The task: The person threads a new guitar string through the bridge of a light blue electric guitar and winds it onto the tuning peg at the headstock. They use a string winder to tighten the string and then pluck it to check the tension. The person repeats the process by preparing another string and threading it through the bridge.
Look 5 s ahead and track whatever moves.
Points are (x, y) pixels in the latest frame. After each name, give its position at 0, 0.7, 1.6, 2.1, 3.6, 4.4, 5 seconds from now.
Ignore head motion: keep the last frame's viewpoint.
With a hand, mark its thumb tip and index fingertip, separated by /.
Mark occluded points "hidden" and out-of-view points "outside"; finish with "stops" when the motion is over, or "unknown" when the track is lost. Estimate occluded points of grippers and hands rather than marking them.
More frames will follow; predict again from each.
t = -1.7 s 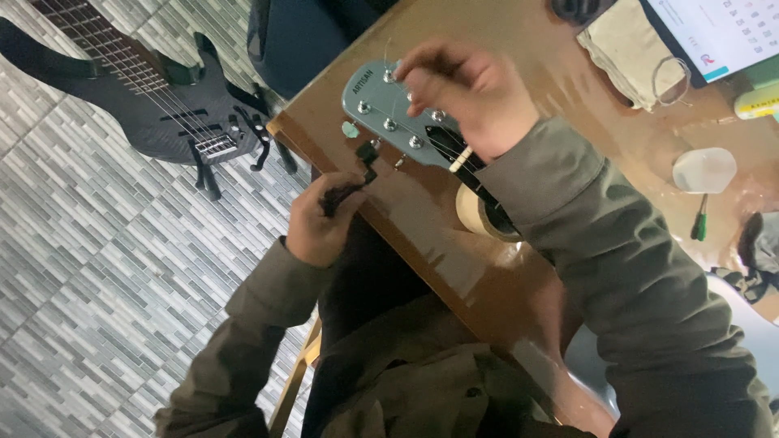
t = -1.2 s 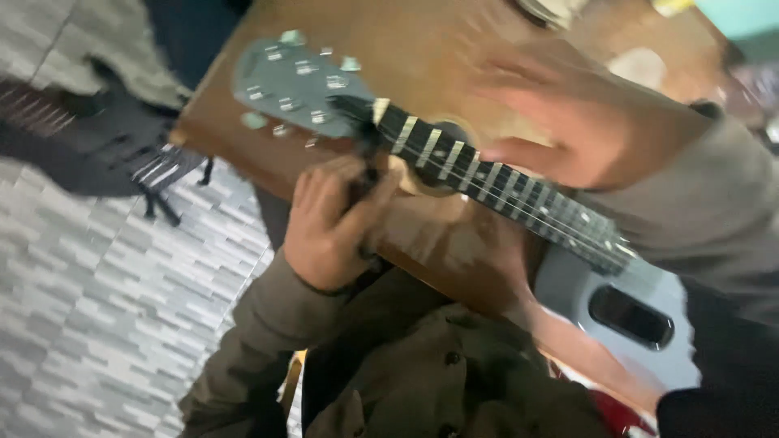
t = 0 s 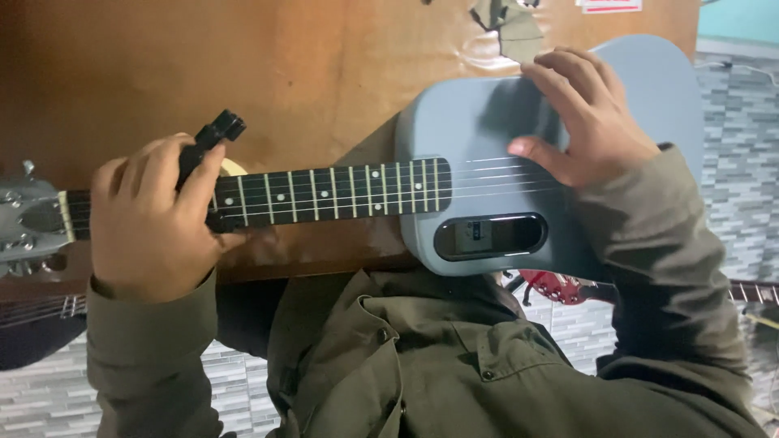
black string winder: (204, 144) (138, 127) outside outside (7, 320) (34, 292) (20, 328)
chrome tuning peg: (24, 268) (24, 268) (24, 268) (24, 268) (1, 281) (30, 262) (20, 265)
left hand: (268, 251)/(214, 149) (208, 201)/(160, 124) outside/(11, 355) (2, 349)/(6, 342) (32, 318)/(33, 320) (52, 305)/(53, 312) (46, 325)/(25, 321)
right hand: (515, 149)/(527, 70) (542, 222)/(547, 196) (326, 153)/(271, 160) (64, 268)/outside (67, 254)/outside (75, 251)/outside (67, 258)/outside

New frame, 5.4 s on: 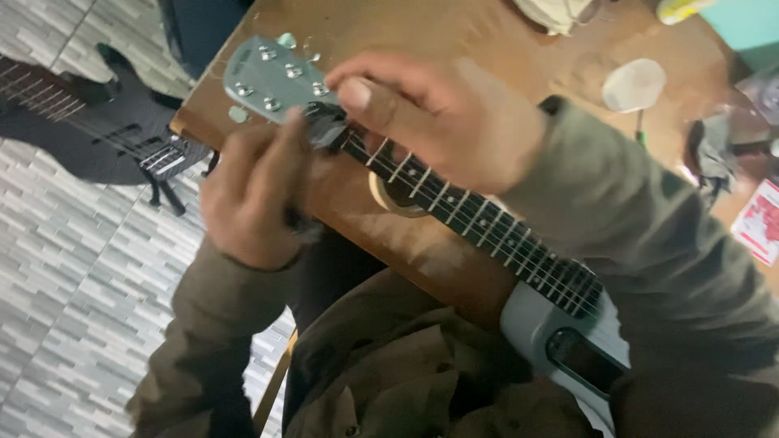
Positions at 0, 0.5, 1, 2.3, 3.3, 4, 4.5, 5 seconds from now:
black string winder: (310, 158) (534, 117) (501, 149) (508, 152) stops
new guitar string: hidden hidden hidden hidden (752, 410) (732, 396) (728, 391) (765, 382)
left hand: (305, 142)/(293, 116) (529, 204)/(519, 106) (403, 177)/(453, 169) (450, 201)/(447, 176) outside (714, 392)/(689, 375) (713, 369)/(685, 354) (717, 374)/(724, 373)
right hand: (349, 95)/(323, 112) (566, 104)/(545, 88) (515, 129)/(507, 125) (650, 32)/(649, 44) (700, 411)/(678, 400) (691, 411)/(688, 404) (711, 409)/(710, 408) (726, 394)/(718, 390)

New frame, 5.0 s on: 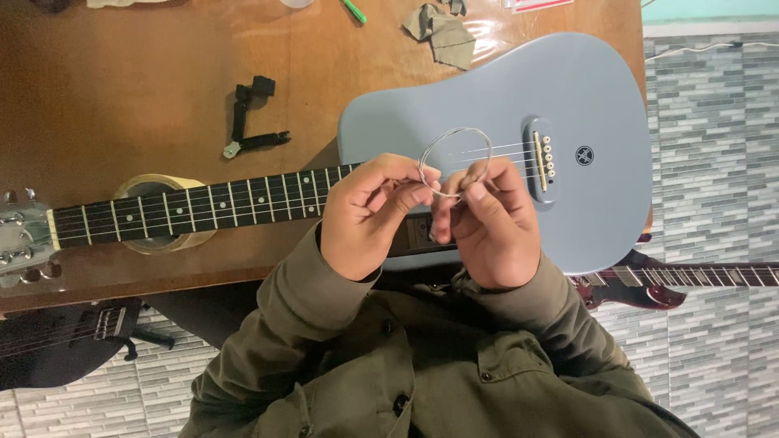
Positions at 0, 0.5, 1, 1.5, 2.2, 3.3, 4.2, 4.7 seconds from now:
new guitar string: (456, 163) (431, 175) (460, 166) (457, 181) (439, 173) (426, 178) (444, 184) (428, 173)
left hand: (427, 186)/(429, 181) (424, 207)/(426, 203) (411, 176)/(403, 160) (422, 191)/(423, 184) (406, 215)/(433, 199) (402, 176)/(397, 191) (408, 184)/(410, 197) (405, 176)/(402, 192)
right hand: (475, 189)/(473, 189) (459, 200)/(449, 197) (477, 202)/(484, 201) (470, 212)/(478, 210) (456, 192)/(454, 186) (453, 208)/(451, 187) (452, 187)/(477, 197) (490, 177)/(493, 179)

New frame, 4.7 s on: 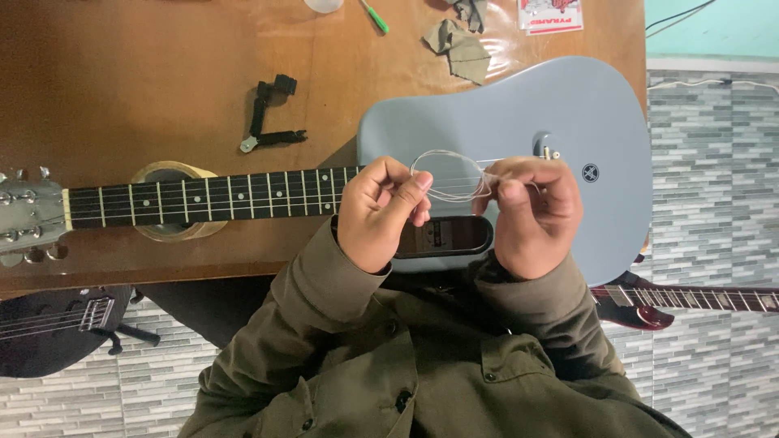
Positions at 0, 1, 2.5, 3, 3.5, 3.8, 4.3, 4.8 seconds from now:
new guitar string: (448, 175) (449, 171) (457, 184) (446, 187) (427, 225) (286, 136) (200, 45) (260, 86)
left hand: (426, 177)/(421, 192) (438, 180)/(438, 169) (423, 188)/(436, 191) (415, 175)/(433, 178) (387, 151)/(404, 158) (304, 120)/(304, 130) (123, 78)/(97, 71) (194, 89)/(193, 121)
right hand: (509, 183)/(511, 185) (487, 179)/(491, 191) (459, 188)/(502, 167) (504, 173)/(521, 139) (579, 210)/(585, 192) (691, 194)/(743, 151) (657, 101)/(676, 113) (460, 127)/(459, 115)

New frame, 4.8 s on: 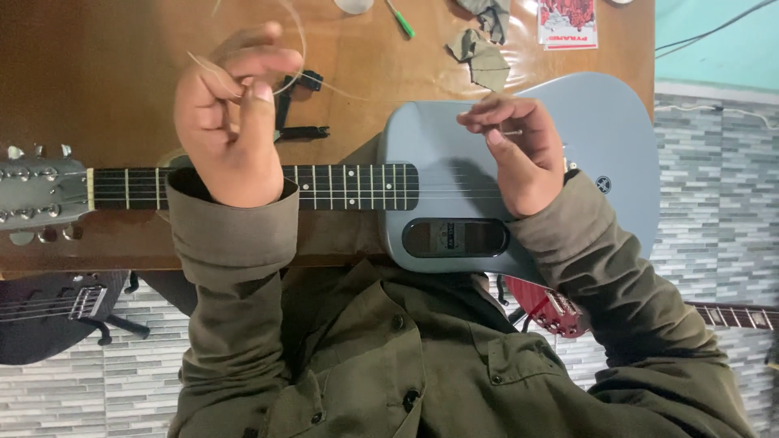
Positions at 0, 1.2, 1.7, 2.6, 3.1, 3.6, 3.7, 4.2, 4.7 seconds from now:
new guitar string: (310, 79) (237, 14) (227, 60) (427, 120) (539, 204) (559, 221) (560, 221) (554, 231) (543, 222)
white bridge pin: hidden hidden hidden (592, 134) (605, 201) (627, 208) (633, 222) (598, 204) (587, 200)
left hand: (257, 77)/(249, 108) (284, 42)/(274, 55) (307, 51)/(294, 64) (534, 84)/(513, 89) (602, 163)/(580, 175) (592, 164)/(582, 189) (601, 167)/(584, 190) (601, 188)/(584, 186) (573, 178)/(572, 193)
right hand: (491, 133)/(492, 121) outside unknown

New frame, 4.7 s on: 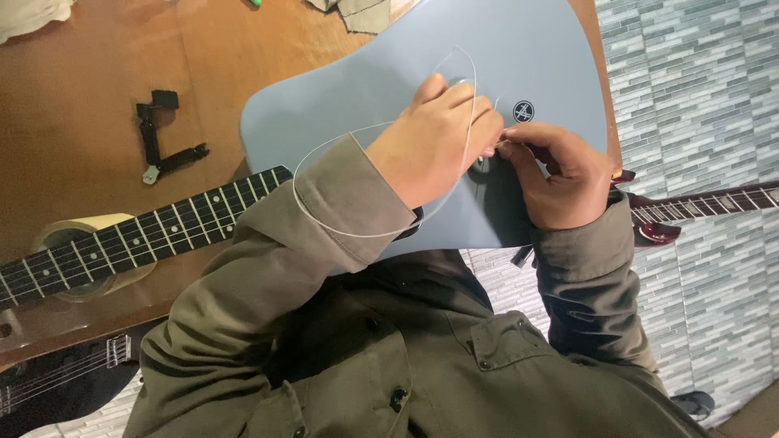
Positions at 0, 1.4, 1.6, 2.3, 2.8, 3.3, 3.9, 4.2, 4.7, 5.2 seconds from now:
new guitar string: (453, 185) (449, 185) (445, 184) (445, 195) (409, 229) (375, 266) (269, 210) (148, 206) outside outside
white bridge pin: (499, 142) hidden hidden hidden (485, 147) (484, 147) hidden hidden hidden hidden
left hand: (472, 122)/(476, 141) (472, 126)/(472, 140) (466, 127)/(472, 138) (460, 128)/(465, 143) (444, 130)/(446, 150) (399, 151)/(399, 182) (206, 206)/(213, 232) outside outside outside
right hand: (509, 140)/(514, 131) (498, 140)/(488, 145) (498, 139)/(488, 149) (504, 141)/(487, 150) (493, 152)/(489, 154) (490, 156)/(487, 155) (442, 155)/(438, 169) (374, 187)/(373, 185) (247, 187)/(252, 192) (225, 271)/(218, 266)

